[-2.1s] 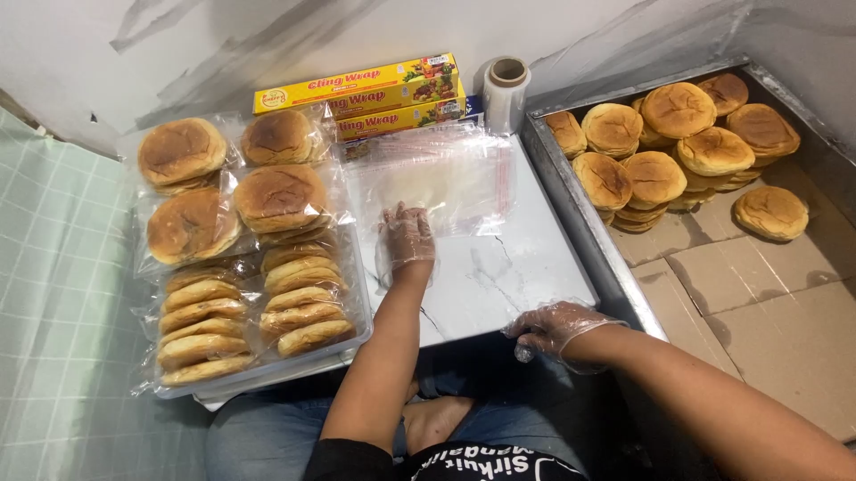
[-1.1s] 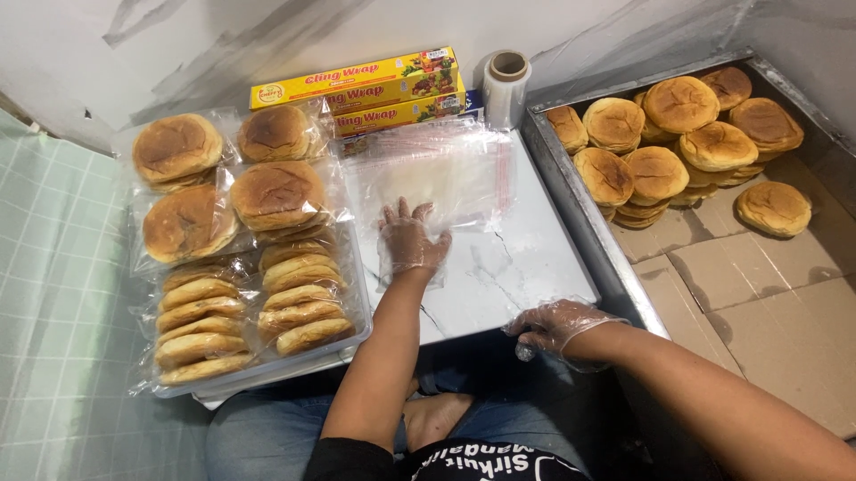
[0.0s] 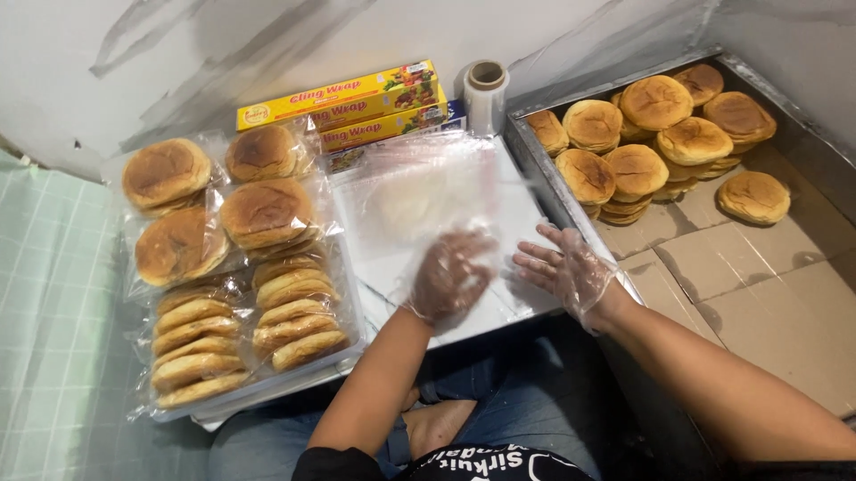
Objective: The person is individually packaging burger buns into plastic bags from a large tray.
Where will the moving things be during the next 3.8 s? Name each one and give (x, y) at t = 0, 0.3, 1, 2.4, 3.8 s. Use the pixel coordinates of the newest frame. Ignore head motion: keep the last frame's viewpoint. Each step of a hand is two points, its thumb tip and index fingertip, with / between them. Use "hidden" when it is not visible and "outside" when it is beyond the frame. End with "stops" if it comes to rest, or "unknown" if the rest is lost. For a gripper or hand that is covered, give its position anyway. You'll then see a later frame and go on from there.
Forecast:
clear plastic bag: (471, 247) (513, 263) (521, 284) (491, 314) (500, 310)
left hand: (493, 266)/(488, 270) (484, 302)/(499, 256) (480, 252)/(486, 249) (495, 278)/(488, 277) (431, 219)/(486, 228)
right hand: (572, 228)/(538, 223) (553, 253)/(552, 227) (537, 262)/(560, 221) (521, 297)/(511, 272) (536, 268)/(503, 258)

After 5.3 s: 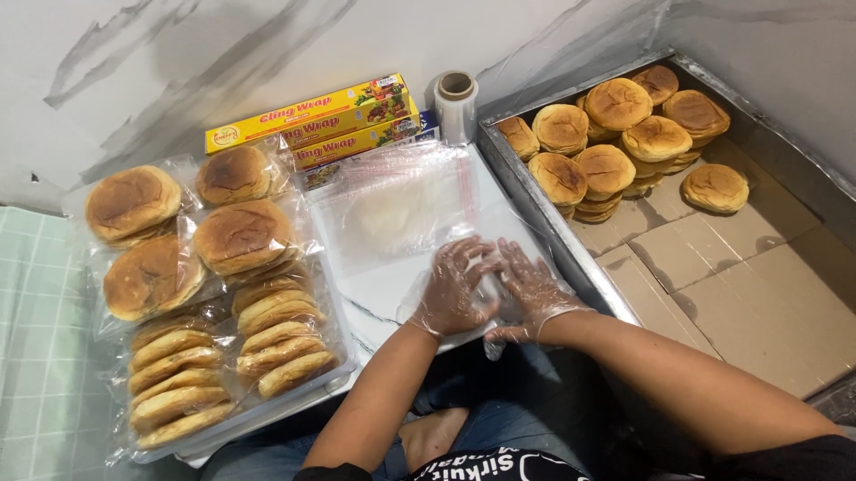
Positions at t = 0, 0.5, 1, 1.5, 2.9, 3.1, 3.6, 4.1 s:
clear plastic bag: (492, 274) (482, 254) (489, 263) (494, 262) (464, 266) (460, 268) (471, 271) (466, 264)
left hand: (498, 293)/(503, 263) (486, 282)/(485, 252) (529, 313)/(536, 287) (506, 302)/(508, 291) (463, 286)/(475, 287) (484, 303)/(500, 296) (553, 353)/(565, 349) (501, 313)/(514, 287)
right hand: (486, 342)/(492, 266) (498, 281)/(491, 239) (509, 275)/(495, 231) (551, 230)/(506, 210) (492, 306)/(471, 289) (486, 313)/(469, 297) (486, 324)/(459, 287) (485, 327)/(463, 293)

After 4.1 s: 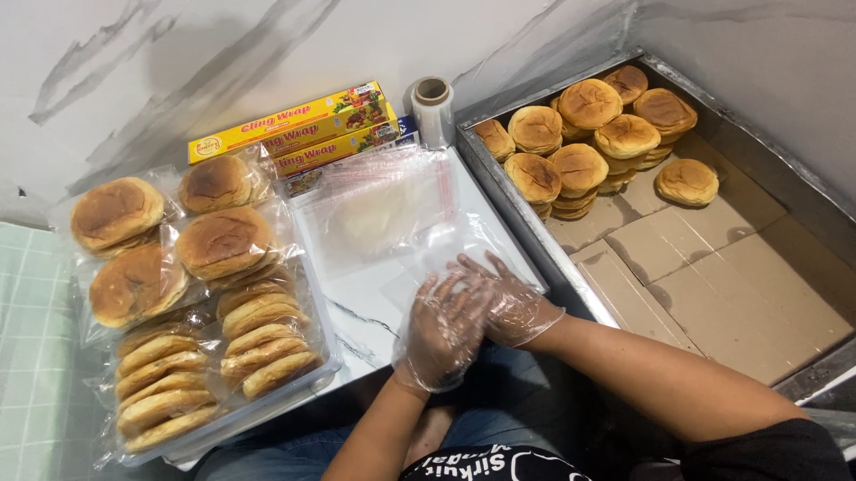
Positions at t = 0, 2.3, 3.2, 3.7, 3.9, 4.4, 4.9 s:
burger bun: (687, 182) (687, 182) (657, 193) (522, 184) (405, 290) (428, 273) (425, 260)
clear plastic bag: (448, 267) (416, 259) (421, 261) (425, 262) (429, 267) (439, 265) (440, 253)
left hand: (481, 314)/(492, 288) (414, 274)/(428, 238) (416, 273)/(427, 236) (422, 276)/(431, 236) (423, 272)/(427, 235) (424, 279)/(440, 251) (482, 311)/(498, 290)
right hand: (469, 330)/(447, 296) (721, 216)/(745, 211) (673, 196)/(679, 192) (612, 156)/(603, 163) (492, 274)/(481, 257) (476, 290)/(472, 255) (470, 271)/(468, 237)

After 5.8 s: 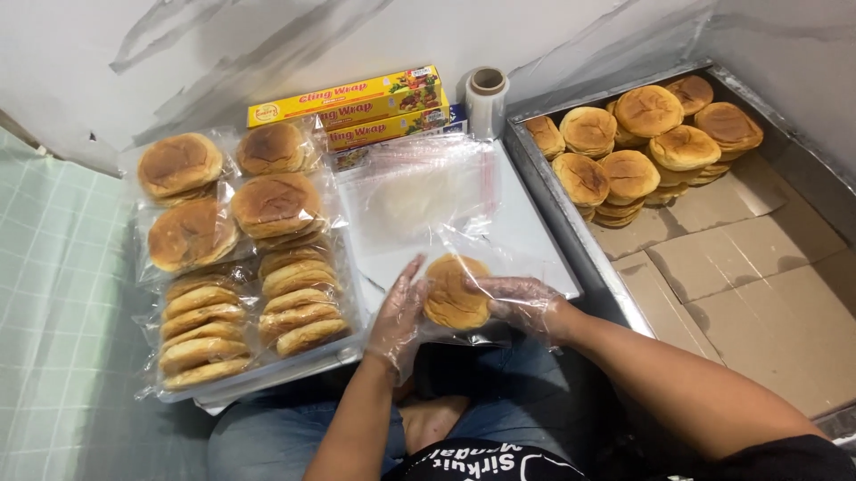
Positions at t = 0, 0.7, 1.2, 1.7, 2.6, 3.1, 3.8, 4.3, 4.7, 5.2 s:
burger bun: (456, 291) (453, 298) (447, 298) (445, 281) (470, 295) (458, 264) (461, 286) (468, 290) stops
left hand: (414, 288)/(410, 256) (428, 281)/(432, 262) (440, 292)/(439, 281) (431, 286)/(442, 274) (426, 283)/(426, 282) (427, 291)/(429, 289) (442, 322)/(433, 335) (439, 315)/(426, 335) stops
right hand: (484, 297)/(473, 273) (485, 314)/(479, 285) (488, 295)/(502, 267) (476, 295)/(463, 269) (497, 271)/(481, 271) (491, 265)/(490, 258) (501, 288)/(501, 287) (504, 280)/(503, 282) (504, 282)/(507, 284) (508, 279)/(505, 257)

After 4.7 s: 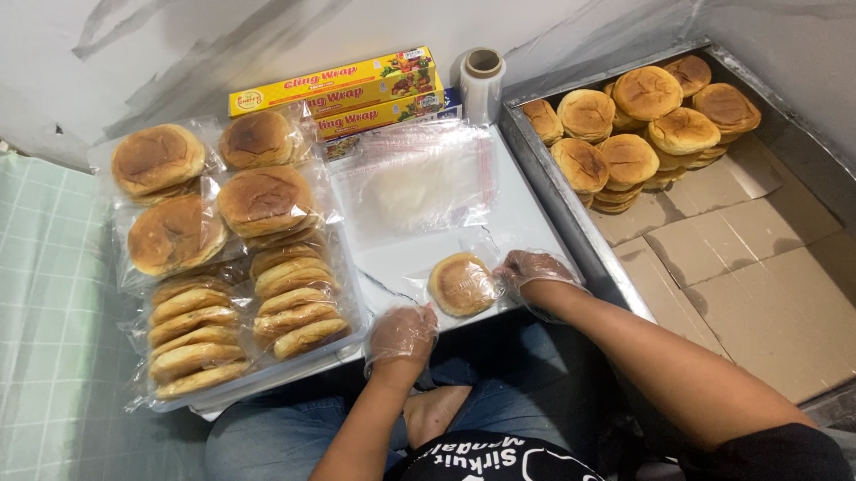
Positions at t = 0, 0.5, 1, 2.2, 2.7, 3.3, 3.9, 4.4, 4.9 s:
burger bun: (461, 285) (461, 285) (455, 285) (451, 324) (443, 318) (209, 310) (239, 133) stops
clear plastic bag: (461, 281) (458, 283) (455, 283) (452, 321) (445, 315) (212, 306) (241, 136) (240, 132) (241, 127)
left hand: (428, 306)/(419, 331) (428, 308)/(419, 329) (426, 307)/(418, 331) (457, 329)/(452, 321) (451, 321)/(441, 319) (161, 337)/(195, 300) (214, 136)/(232, 143) (227, 122)/(245, 128) (340, 175)/(314, 139)
right hand: (500, 272)/(502, 274) (504, 270)/(500, 246) (468, 332)/(443, 291) (456, 322)/(452, 308) (466, 254)/(463, 261) (476, 357)/(459, 338) (474, 350)/(462, 332) (474, 344)/(460, 327) (475, 346)/(465, 335)

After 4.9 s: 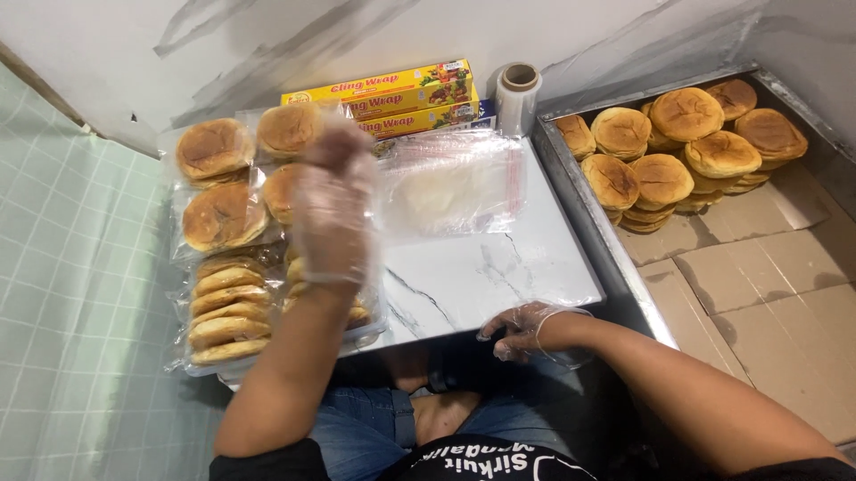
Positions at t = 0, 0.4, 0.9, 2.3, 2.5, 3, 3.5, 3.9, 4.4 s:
clear plastic bag: hidden (451, 181) (451, 181) (449, 182) (445, 182) (484, 269) (485, 297) (490, 283) (474, 338)
left hand: (380, 173)/(360, 138) (480, 223)/(456, 202) (466, 219)/(437, 199) (426, 200)/(419, 198) (419, 190)/(412, 195) (526, 303)/(511, 298) (451, 278)/(441, 252) (455, 276)/(447, 281) (470, 336)/(463, 329)
right hand: (495, 350)/(487, 339) (498, 347)/(491, 339) (500, 345)/(494, 338) (502, 332)/(495, 327) (505, 291)/(497, 288) (537, 232)/(529, 217) (513, 270)/(509, 245) (514, 263)/(516, 248) (488, 334)/(491, 319)

